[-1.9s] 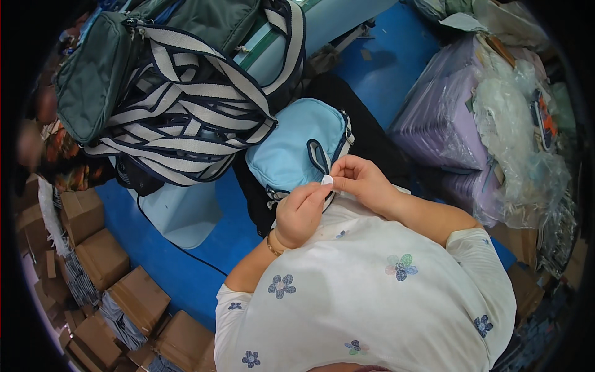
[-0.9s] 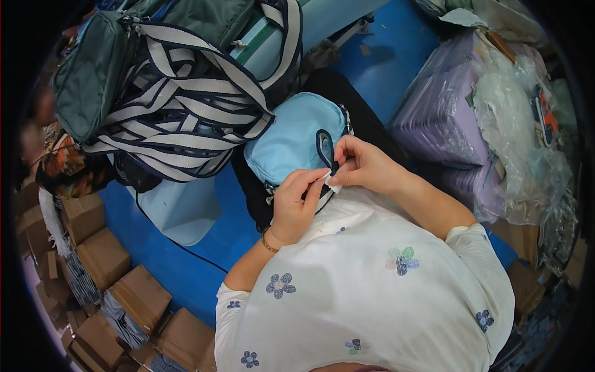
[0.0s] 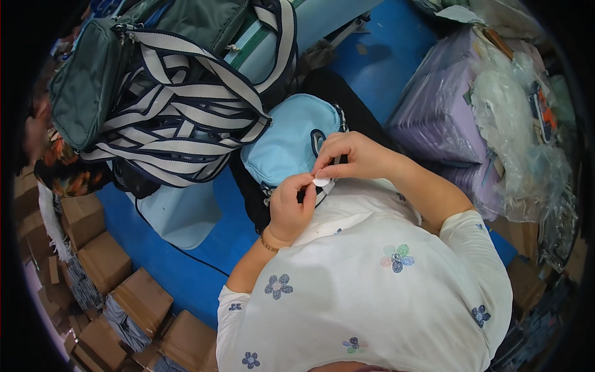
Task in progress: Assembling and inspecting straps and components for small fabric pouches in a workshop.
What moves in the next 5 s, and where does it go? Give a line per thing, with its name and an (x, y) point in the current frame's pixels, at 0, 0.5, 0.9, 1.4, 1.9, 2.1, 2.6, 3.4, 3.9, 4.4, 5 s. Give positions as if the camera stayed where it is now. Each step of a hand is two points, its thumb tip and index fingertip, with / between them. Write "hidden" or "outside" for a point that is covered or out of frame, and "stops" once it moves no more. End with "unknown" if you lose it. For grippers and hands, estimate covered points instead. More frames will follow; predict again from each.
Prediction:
white serrated plastic strap tie: (322, 182) (317, 178) (309, 194) (309, 188) (314, 190) (313, 186) (311, 178) (304, 176) (305, 187) (301, 182) (296, 176)
left hand: (312, 188)/(315, 176) (308, 189)/(309, 179) (297, 207)/(300, 191) (306, 208)/(312, 192) (311, 207)/(310, 191) (317, 207)/(318, 197) (307, 201)/(307, 187) (305, 204)/(303, 187) (317, 200)/(313, 187) (310, 188)/(301, 180) (311, 192)/(289, 171)
right hand: (323, 176)/(318, 171) (313, 168)/(309, 167) (307, 186)/(304, 182) (306, 181)/(304, 180) (308, 178)/(305, 173) (299, 202)/(297, 199) (305, 162)/(304, 161) (296, 157)/(294, 157) (289, 174)/(288, 171) (291, 179)/(290, 175) (309, 185)/(301, 178)

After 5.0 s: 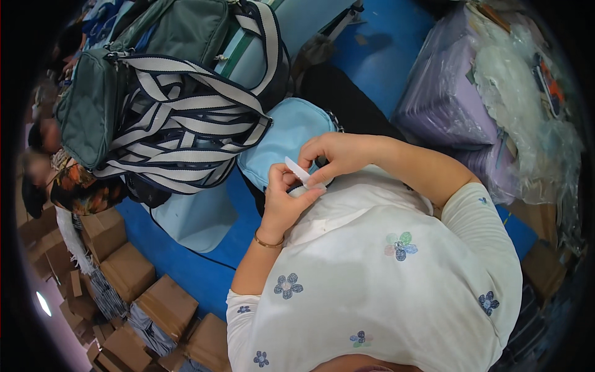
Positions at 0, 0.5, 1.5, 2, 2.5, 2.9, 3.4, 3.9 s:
light blue and purple pouch with striped strap: (287, 143) (287, 143) (297, 138) (324, 126) (319, 120) (297, 131) (286, 134) (295, 131)
white serrated plastic strap tie: (300, 173) (302, 173) (259, 160) (292, 176) (276, 175) (264, 175) (239, 185) (247, 174)
left hand: (316, 187)/(293, 168) (308, 182)/(307, 166) (264, 160)/(268, 154) (286, 185)/(287, 149) (290, 146)/(278, 114) (251, 141)/(258, 119) (213, 157)/(232, 125) (221, 145)/(230, 118)
right hand: (312, 181)/(305, 174) (298, 177)/(299, 161) (319, 179)/(302, 157) (323, 144)/(323, 107) (310, 150)/(304, 128) (315, 86)/(303, 92) (313, 95)/(298, 104) (326, 98)/(321, 97)

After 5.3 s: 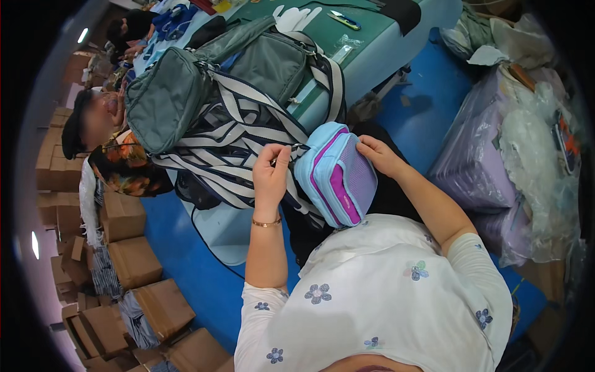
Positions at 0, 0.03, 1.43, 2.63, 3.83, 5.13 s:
light blue and purple pouch with striped strap: (337, 175) (338, 175) (361, 162) (373, 168) hidden (353, 168)
blue and yellow thread snips: (344, 20) (344, 20) (371, 85) (409, 155) (387, 152) (360, 139)
left hand: (287, 149)/(287, 152) (289, 148)/(289, 150) (352, 142)/(350, 137) (367, 145)/(365, 139) unknown
right hand: (357, 146)/(351, 150) (357, 146)/(351, 150) (377, 96)/(371, 88) (406, 167)/(408, 152) (390, 166)/(392, 151) (373, 151)/(369, 136)

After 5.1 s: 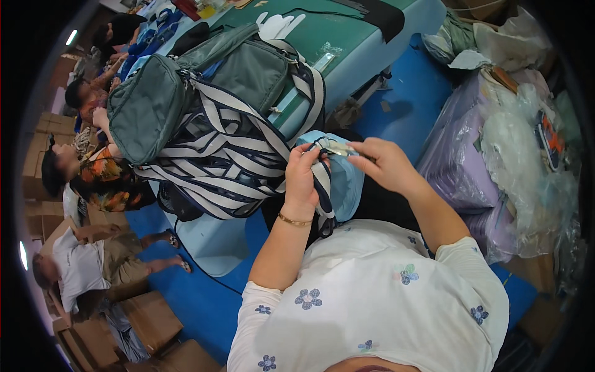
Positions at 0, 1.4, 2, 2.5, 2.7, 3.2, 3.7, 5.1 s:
light blue and purple pouch with striped strap: (334, 177) (330, 170) (332, 171) (324, 173) (328, 179) (332, 155) (336, 166) (337, 168)
white serrated plastic strap tie: hidden (323, 210) (319, 213) (315, 215) (313, 221) hidden hidden hidden
blue and yellow thread snips: (340, 148) (320, 40) (327, 34) (327, 34) (327, 34) (327, 34) (327, 34) (318, 34)
left hand: (314, 147)/(312, 144) (297, 159)/(299, 152) (288, 160)/(299, 155) (271, 164)/(287, 160) (274, 174)/(285, 166) (280, 155)/(273, 148) (281, 153)/(279, 146) (303, 152)/(298, 147)
right hand: (354, 159)/(349, 145) (322, 49)/(326, 34) (304, 129)/(291, 115) (341, 161)/(332, 150) (341, 170)/(328, 158) (360, 161)/(364, 154) (364, 160)/(362, 153) (316, 44)/(318, 28)

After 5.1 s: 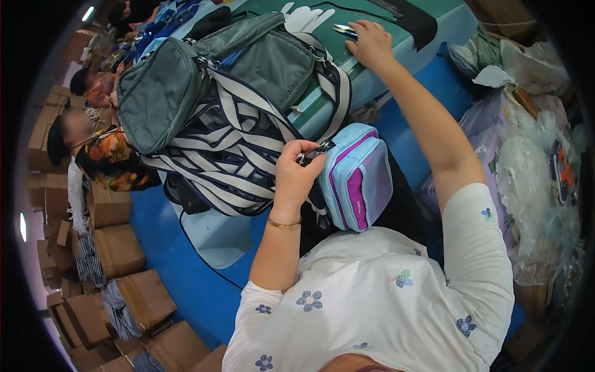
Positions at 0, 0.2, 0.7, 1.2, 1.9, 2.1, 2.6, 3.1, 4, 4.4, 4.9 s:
light blue and purple pouch with striped strap: (355, 177) (356, 177) (383, 184) (396, 187) (410, 179) (390, 152) (400, 165) (406, 158) (398, 170) (399, 168) (394, 170)
white serrated plastic strap tie: hidden hidden hidden hidden (371, 179) (384, 187) (397, 218) (407, 220) (429, 213) (427, 216) (421, 222)
left hand: (323, 156)/(317, 150) (323, 154)/(319, 146) (363, 198)/(350, 169) (360, 216)/(353, 180) (376, 204)/(371, 179) (368, 188)/(377, 178) (380, 211)/(392, 206) (340, 180)/(340, 169) (367, 173)/(363, 164) (354, 178)/(356, 166) (343, 178)/(350, 172)
right hand: (346, 43)/(350, 26) (350, 81)/(347, 62) (398, 204)/(391, 167) (410, 199)/(421, 177) (434, 182)/(449, 164) (436, 186)/(458, 171) (421, 191)/(410, 182) (426, 188)/(419, 173) (423, 180)/(410, 173) (427, 181)/(415, 172) (424, 190)/(418, 174)

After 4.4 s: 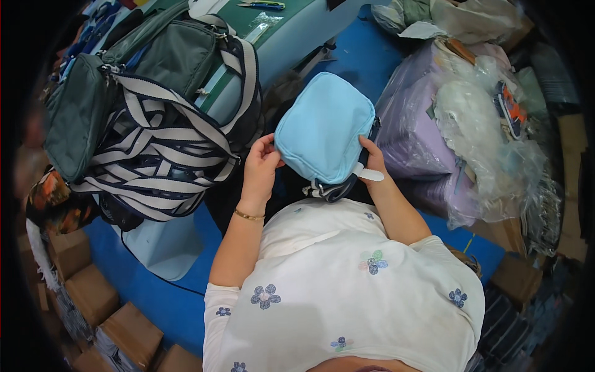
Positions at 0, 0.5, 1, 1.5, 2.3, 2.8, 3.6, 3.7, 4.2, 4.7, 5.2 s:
light blue and purple pouch with striped strap: (325, 129) (321, 133) (335, 127) (338, 131) (337, 129) (366, 81) (313, 148) (311, 149) (316, 146) (322, 143) (324, 138)
white serrated plastic strap tie: (368, 173) (363, 179) (365, 173) (371, 172) (377, 170) (385, 143) (369, 156) (367, 158) (357, 166) (363, 161) hidden
left hand: (279, 150)/(278, 137) (268, 153)/(274, 145) (291, 163)/(283, 147) (303, 169)/(301, 155) outside/(263, 370) outside (274, 150)/(269, 136) (274, 152)/(266, 144) (280, 149)/(278, 138) (289, 164)/(281, 138) (296, 158)/(293, 134)
right hand: (360, 137)/(345, 131) (358, 146)/(349, 131) (361, 144)/(356, 127) (366, 141)/(351, 132) (365, 137)/(354, 130) (391, 106)/(398, 92) (331, 180)/(316, 174) (328, 180)/(311, 173) (355, 177)/(344, 178) (351, 166)/(349, 162) (358, 145)/(352, 141)

